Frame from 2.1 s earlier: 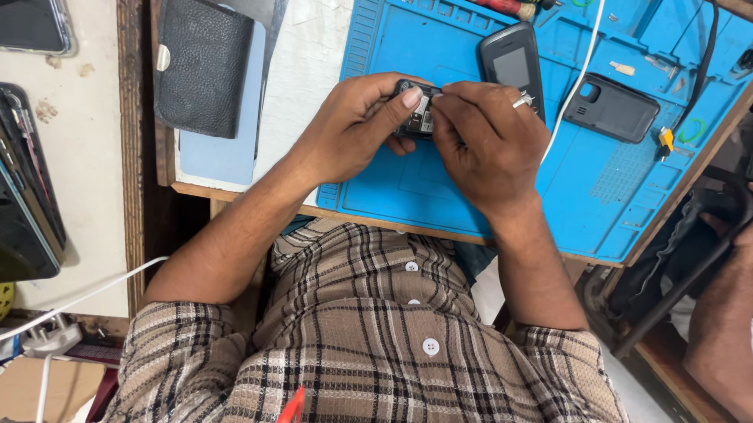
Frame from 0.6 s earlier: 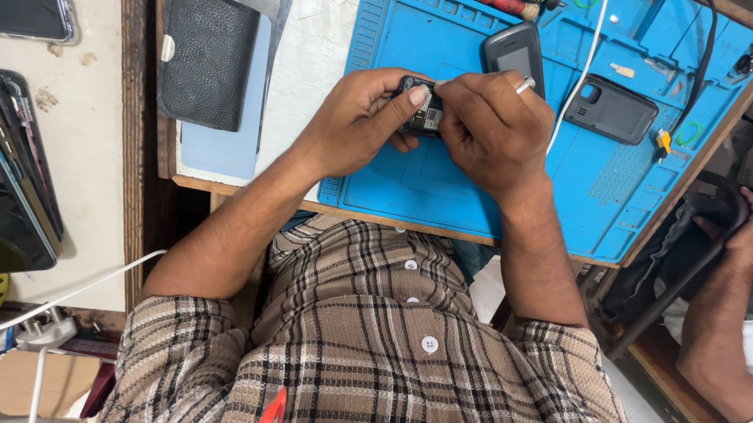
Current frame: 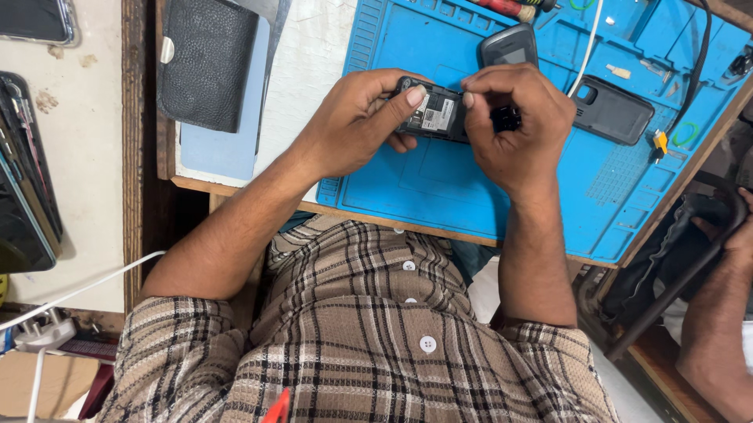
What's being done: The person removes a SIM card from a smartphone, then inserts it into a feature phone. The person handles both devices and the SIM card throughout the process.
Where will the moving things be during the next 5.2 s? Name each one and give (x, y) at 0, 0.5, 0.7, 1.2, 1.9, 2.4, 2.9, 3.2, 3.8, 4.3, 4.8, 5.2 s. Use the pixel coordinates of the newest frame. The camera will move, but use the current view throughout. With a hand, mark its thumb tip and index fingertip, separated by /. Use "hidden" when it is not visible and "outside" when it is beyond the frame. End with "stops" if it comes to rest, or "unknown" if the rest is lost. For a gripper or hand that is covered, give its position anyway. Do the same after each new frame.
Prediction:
dark grey feature phone without back cover: (440, 113) (438, 110) (435, 111) (432, 109) stops
left hand: (418, 95)/(434, 96) (415, 95)/(435, 75) (413, 93)/(435, 76) (399, 83)/(432, 76) (399, 88)/(430, 75) (399, 88)/(431, 74) (399, 82)/(430, 79) (396, 77)/(429, 76) (395, 76)/(429, 74) (396, 78)/(429, 80) stops
right hand: (472, 87)/(477, 84) (454, 92)/(455, 88) (452, 91)/(452, 86) (448, 93)/(446, 84) (444, 94)/(440, 83) (448, 94)/(435, 83) (447, 95)/(432, 88) (444, 91)/(438, 85) (455, 88)/(437, 87) (444, 91)/(434, 92) (442, 88)/(438, 84) (441, 88)/(439, 85)

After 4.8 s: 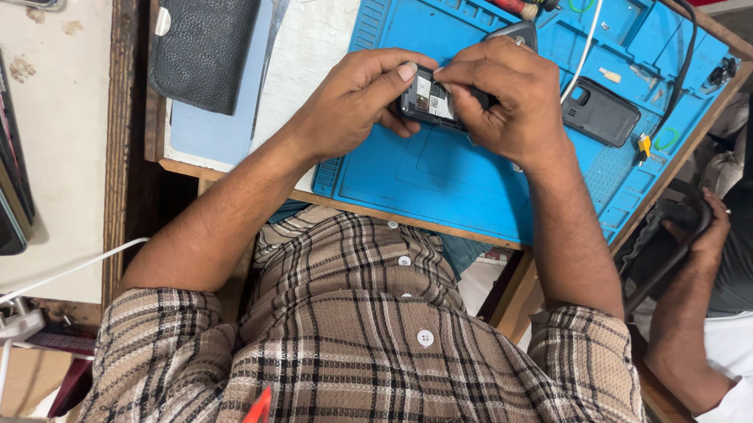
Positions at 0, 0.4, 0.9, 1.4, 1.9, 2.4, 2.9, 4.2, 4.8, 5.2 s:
dark grey feature phone without back cover: (438, 99) (439, 100) (445, 104) (452, 109) (457, 106) (426, 57) (428, 75) (428, 64) (428, 59) (425, 66)
small white SIM card: hidden (439, 83) (458, 81) (485, 104) (444, 174) (427, 157) stops
thin metal pry tool: (472, 140) (472, 140) (472, 140) (475, 136) (478, 133) (481, 130) (469, 138) (456, 50) (439, 43) (435, 46)
left hand: (408, 70)/(438, 75) (412, 73)/(438, 75) (413, 80)/(440, 73) (424, 86)/(446, 70) (425, 87)/(452, 68) (385, 47)/(408, 32) (392, 63)/(413, 45) (416, 101)/(409, 25) (423, 93)/(416, 21) (418, 103)/(409, 32)
right hand: (451, 82)/(447, 78) (450, 83)/(449, 79) (471, 75)/(473, 71) (501, 97)/(505, 99) (461, 180)/(458, 173) (482, 150)/(491, 134) (474, 150)/(481, 143) (473, 49)/(472, 38) (458, 56)/(478, 26) (450, 49)/(464, 41)

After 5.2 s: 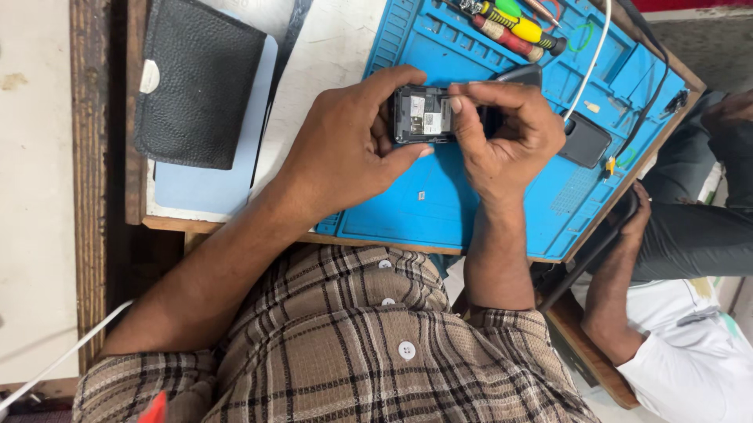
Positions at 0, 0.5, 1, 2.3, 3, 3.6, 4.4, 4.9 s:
right hand: (460, 95)/(477, 90) (449, 96)/(466, 95) (452, 89)/(469, 88) (450, 88)/(464, 83) (455, 89)/(469, 91) (452, 95)/(462, 95) (461, 93)/(483, 94) (458, 94)/(478, 97)

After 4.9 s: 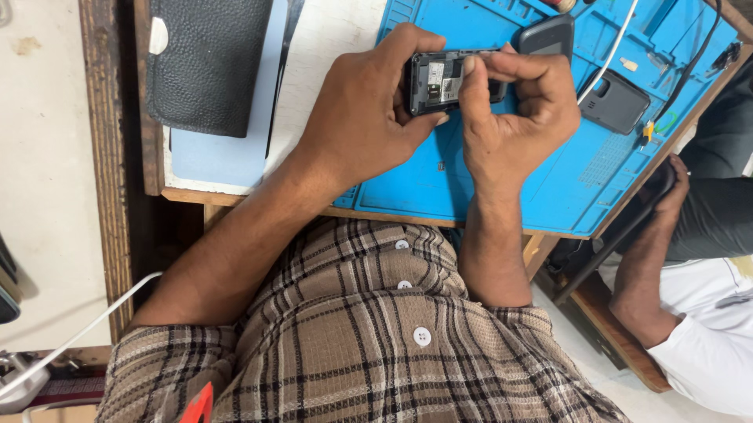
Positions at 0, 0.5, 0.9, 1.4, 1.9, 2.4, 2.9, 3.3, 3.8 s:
right hand: (475, 59)/(497, 62) (471, 58)/(493, 64) (457, 58)/(474, 68) (466, 56)/(490, 62) (481, 54)/(501, 60) (491, 59)/(513, 64) (480, 60)/(499, 64) (471, 66)/(486, 74) (476, 56)/(497, 64)

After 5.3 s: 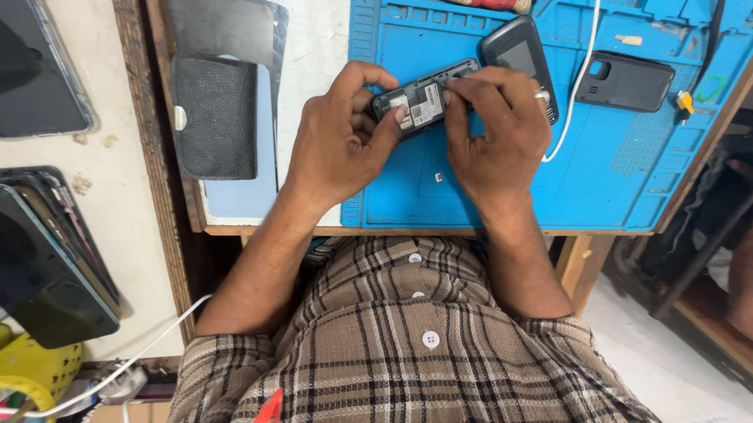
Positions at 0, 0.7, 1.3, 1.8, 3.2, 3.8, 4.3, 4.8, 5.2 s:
dark grey feature phone without back cover: (426, 99) (453, 73) (456, 71) (456, 73) (453, 71) stops
left hand: (398, 113)/(390, 85) (416, 130)/(420, 71) (418, 130)/(424, 64) (419, 129)/(425, 67) (417, 127)/(423, 66) stops
right hand: (451, 89)/(454, 80) (447, 102)/(452, 96) (449, 100)/(453, 95) (445, 101)/(450, 95) (442, 101)/(447, 96) (444, 101)/(448, 97) (445, 97)/(447, 93) (445, 93)/(447, 86) (444, 95)/(451, 92)

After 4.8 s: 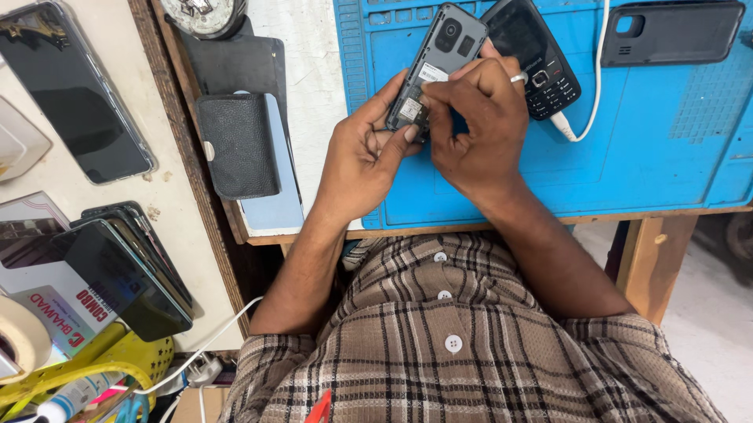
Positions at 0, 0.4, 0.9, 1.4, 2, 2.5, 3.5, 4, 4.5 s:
dark grey feature phone without back cover: (438, 69) (437, 67) (438, 67) (436, 68) (435, 67) (437, 66) (423, 75) stops
left hand: (411, 132)/(406, 70) (411, 128)/(404, 68) (410, 129)/(407, 69) (411, 130)/(406, 68) (410, 128)/(405, 68) (410, 131)/(405, 68) (394, 131)/(387, 68) stops
right hand: (431, 94)/(427, 88) (429, 97)/(432, 93) (428, 98)/(431, 97) (426, 96)/(425, 91) (423, 98)/(426, 94) (425, 95)/(428, 91) (419, 112)/(427, 112) (414, 112)/(421, 110) (411, 107)/(418, 106)

